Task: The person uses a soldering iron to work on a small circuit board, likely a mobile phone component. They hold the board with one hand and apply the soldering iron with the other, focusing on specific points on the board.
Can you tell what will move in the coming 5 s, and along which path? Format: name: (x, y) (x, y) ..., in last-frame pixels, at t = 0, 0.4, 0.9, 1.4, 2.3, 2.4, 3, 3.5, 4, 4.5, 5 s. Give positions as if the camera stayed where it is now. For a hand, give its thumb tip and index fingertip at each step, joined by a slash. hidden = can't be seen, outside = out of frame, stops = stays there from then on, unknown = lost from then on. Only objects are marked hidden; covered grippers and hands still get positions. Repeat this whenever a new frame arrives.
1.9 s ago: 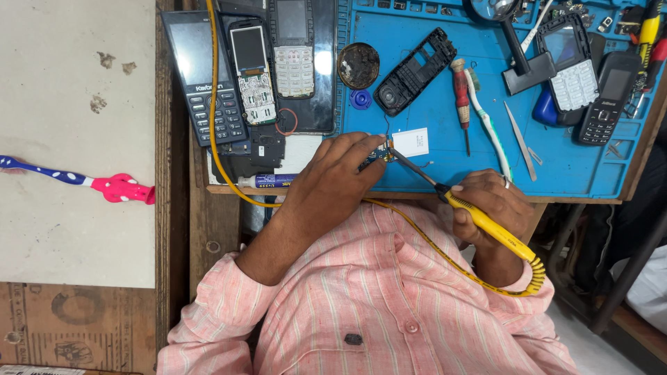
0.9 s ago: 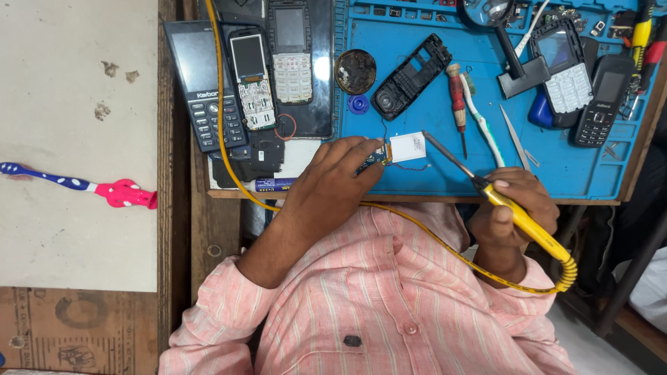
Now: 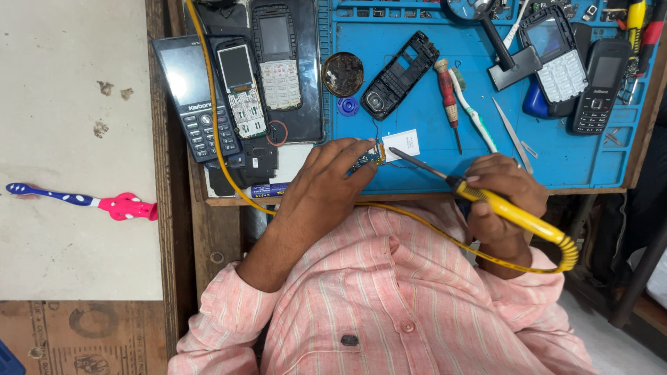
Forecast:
yellow soldering iron: (486, 198) (488, 181) (475, 181) (476, 178) (478, 176) (477, 175) (478, 176) (480, 175) (477, 175) (482, 172) (484, 169)
right hand: (476, 200)/(473, 178) (485, 189)/(483, 163) (472, 188)/(473, 162) (472, 185)/(473, 161) (472, 180)/(472, 159) (472, 179)/(473, 159) (474, 179)/(473, 158) (477, 180)/(476, 156) (471, 180)/(471, 158) (480, 178)/(480, 156) (481, 173)/(482, 153)

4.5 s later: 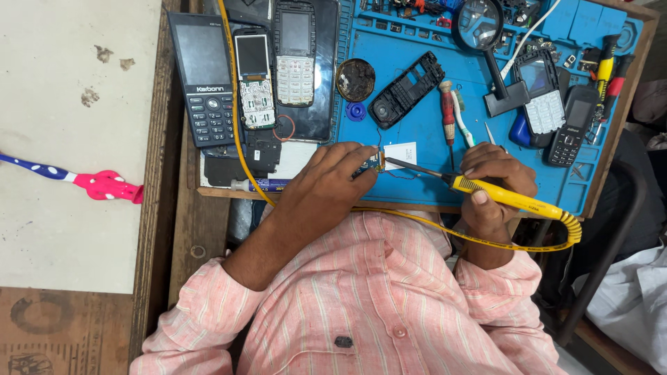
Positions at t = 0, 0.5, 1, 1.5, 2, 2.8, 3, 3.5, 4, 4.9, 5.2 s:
yellow soldering iron: (476, 187) (477, 185) (470, 183) (470, 184) (469, 185) (472, 192) (472, 192) (490, 192) (521, 207) (520, 219) (519, 219)
small circuit board with white display: (377, 160) (376, 160) (376, 162) (376, 162) (377, 162) (378, 161) (377, 161) (377, 162) (376, 164) (369, 173) (367, 174)
left hand: (359, 185)/(369, 173) (356, 185)/(369, 172) (359, 185)/(370, 171) (360, 184)/(370, 172) (361, 185)/(369, 174) (361, 185)/(369, 174) (360, 185)/(369, 174) (358, 184)/(369, 174) (361, 184)/(370, 171) (379, 180)/(375, 154) (371, 169)/(368, 152)
right hand: (476, 192)/(473, 173) (476, 188)/(474, 171) (468, 184)/(466, 168) (468, 186)/(466, 169) (467, 188)/(465, 171) (470, 195)/(466, 177) (470, 196)/(466, 178) (493, 196)/(492, 179) (530, 214)/(520, 193) (526, 225)/(515, 204) (521, 225)/(512, 205)

